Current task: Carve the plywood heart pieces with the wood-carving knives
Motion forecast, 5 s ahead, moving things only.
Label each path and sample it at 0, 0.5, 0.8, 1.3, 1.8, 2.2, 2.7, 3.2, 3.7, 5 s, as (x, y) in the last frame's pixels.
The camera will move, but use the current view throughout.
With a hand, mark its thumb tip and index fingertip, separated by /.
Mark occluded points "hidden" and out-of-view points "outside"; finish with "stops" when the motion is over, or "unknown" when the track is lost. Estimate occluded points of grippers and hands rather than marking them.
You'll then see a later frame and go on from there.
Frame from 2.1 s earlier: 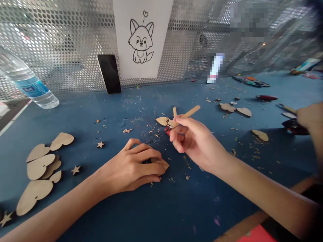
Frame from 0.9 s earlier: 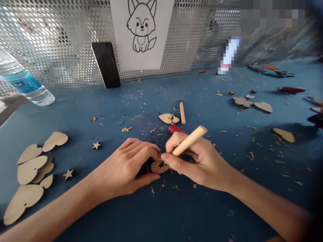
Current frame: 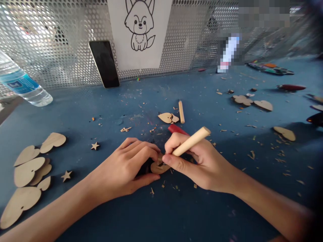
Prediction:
wooden-handled carving knife: (185, 147) (188, 145) (188, 149) (182, 147) (178, 148) (177, 150) (176, 146) (177, 148) hidden (167, 136)
left hand: (159, 173)/(160, 162) (159, 174)/(160, 163) (159, 173)/(160, 162) (113, 78)/(89, 55) unknown
right hand: (165, 158)/(174, 164) (166, 157)/(175, 164) (166, 160)/(176, 165) (164, 156)/(173, 165) (160, 155)/(166, 165) (161, 156)/(166, 164) (159, 159)/(165, 166) (160, 156)/(175, 167) (160, 155)/(159, 156) (157, 140)/(155, 145)

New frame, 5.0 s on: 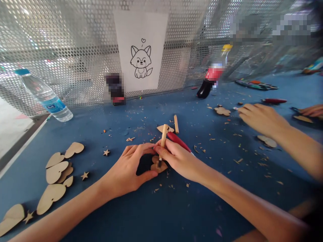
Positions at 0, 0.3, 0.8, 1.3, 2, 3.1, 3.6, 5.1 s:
wooden-handled carving knife: (163, 143) (165, 146) (165, 144) (165, 144) (164, 144) (161, 142) (158, 145) (176, 139)
left hand: (155, 171)/(156, 148) (155, 172)/(155, 149) (156, 171)/(154, 153) (156, 172)/(153, 155) (157, 172)/(154, 156) (156, 171)/(149, 168) (155, 170)/(147, 168) (150, 174)/(156, 170)
right hand: (155, 146)/(154, 150) (155, 154)/(158, 158) (155, 148)/(158, 151) (155, 154)/(159, 158) (154, 148)/(158, 153) (151, 152)/(159, 154) (148, 149)/(155, 152) (164, 144)/(165, 144)

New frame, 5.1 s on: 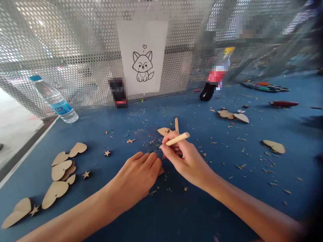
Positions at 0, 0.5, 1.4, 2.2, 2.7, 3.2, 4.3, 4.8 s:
wooden-handled carving knife: (174, 141) (173, 154) (176, 148) (178, 146) (182, 146) (179, 141) (176, 150) (168, 143)
carved plywood heart: (160, 170) (159, 164) (158, 150) (158, 147) (157, 151) (158, 160) stops
left hand: (148, 176)/(154, 171) (140, 165)/(153, 170) (150, 156)/(154, 153) (147, 147)/(143, 154) (151, 156)/(146, 155) (152, 166)/(148, 162) (152, 167)/(149, 162) (152, 166)/(153, 161)
right hand: (162, 146)/(163, 147) (157, 151)/(156, 153) (160, 146)/(161, 142) (162, 143)/(164, 139) (166, 139)/(165, 138) (167, 138)/(168, 151) (163, 151)/(168, 157) (156, 152)/(160, 156)

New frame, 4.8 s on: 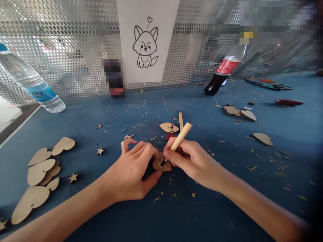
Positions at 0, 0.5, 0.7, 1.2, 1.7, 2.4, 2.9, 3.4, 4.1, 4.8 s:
wooden-handled carving knife: (176, 143) (173, 142) (173, 140) (173, 142) (172, 142) (173, 144) (170, 142) (174, 142) (168, 140) (169, 143)
left hand: (155, 169)/(156, 164) (158, 168)/(157, 170) (158, 167)/(158, 172) (158, 170)/(159, 165) (160, 169)/(167, 148) (160, 170)/(163, 149) (159, 170)/(156, 166) (159, 169)/(155, 166) (159, 170)/(155, 167) (159, 170)/(157, 162)
right hand: (162, 154)/(165, 158) (160, 148)/(166, 151) (163, 143)/(166, 144) (167, 142)/(169, 148) (166, 134)/(169, 144) (166, 136)/(168, 147) (165, 134)/(166, 145) (167, 136)/(168, 145) (163, 137)/(163, 147) (165, 136)/(162, 149)

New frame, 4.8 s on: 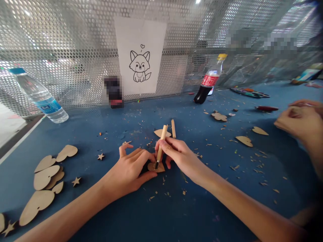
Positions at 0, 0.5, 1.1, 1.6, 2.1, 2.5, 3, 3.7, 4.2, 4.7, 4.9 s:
wooden-handled carving knife: (161, 146) (164, 143) (164, 143) (163, 143) (163, 143) (164, 144) (164, 145) (161, 150) (162, 150) (165, 141) (166, 137)
left hand: (154, 171)/(152, 164) (153, 168)/(155, 170) (153, 166)/(155, 169) (154, 170)/(156, 168) (153, 167)/(153, 172) (153, 164)/(156, 171) (153, 172)/(156, 156) (155, 174)/(158, 160) (157, 175)/(158, 160) (176, 137)/(179, 149) (174, 135)/(173, 147)
right hand: (157, 140)/(156, 152) (160, 138)/(159, 146) (159, 138)/(158, 146) (160, 139)/(159, 146) (159, 138)/(159, 147) (160, 139)/(161, 148) (160, 145)/(158, 150) (156, 155)/(158, 159) (155, 159)/(156, 160) (156, 157)/(154, 160) (156, 157)/(149, 153)

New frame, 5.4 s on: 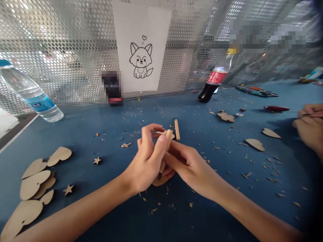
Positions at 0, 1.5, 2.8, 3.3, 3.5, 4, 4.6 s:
wooden-handled carving knife: (166, 151) (184, 142) (174, 150) (173, 152) (175, 148) (174, 149) (173, 150)
carved plywood heart: (163, 177) (144, 157) (155, 167) stops
right hand: (158, 153)/(155, 151) (175, 143)/(175, 146) (164, 154)/(167, 158) (162, 157)/(167, 162) (166, 151)/(169, 156) (164, 151)/(167, 156) (163, 155)/(166, 161)

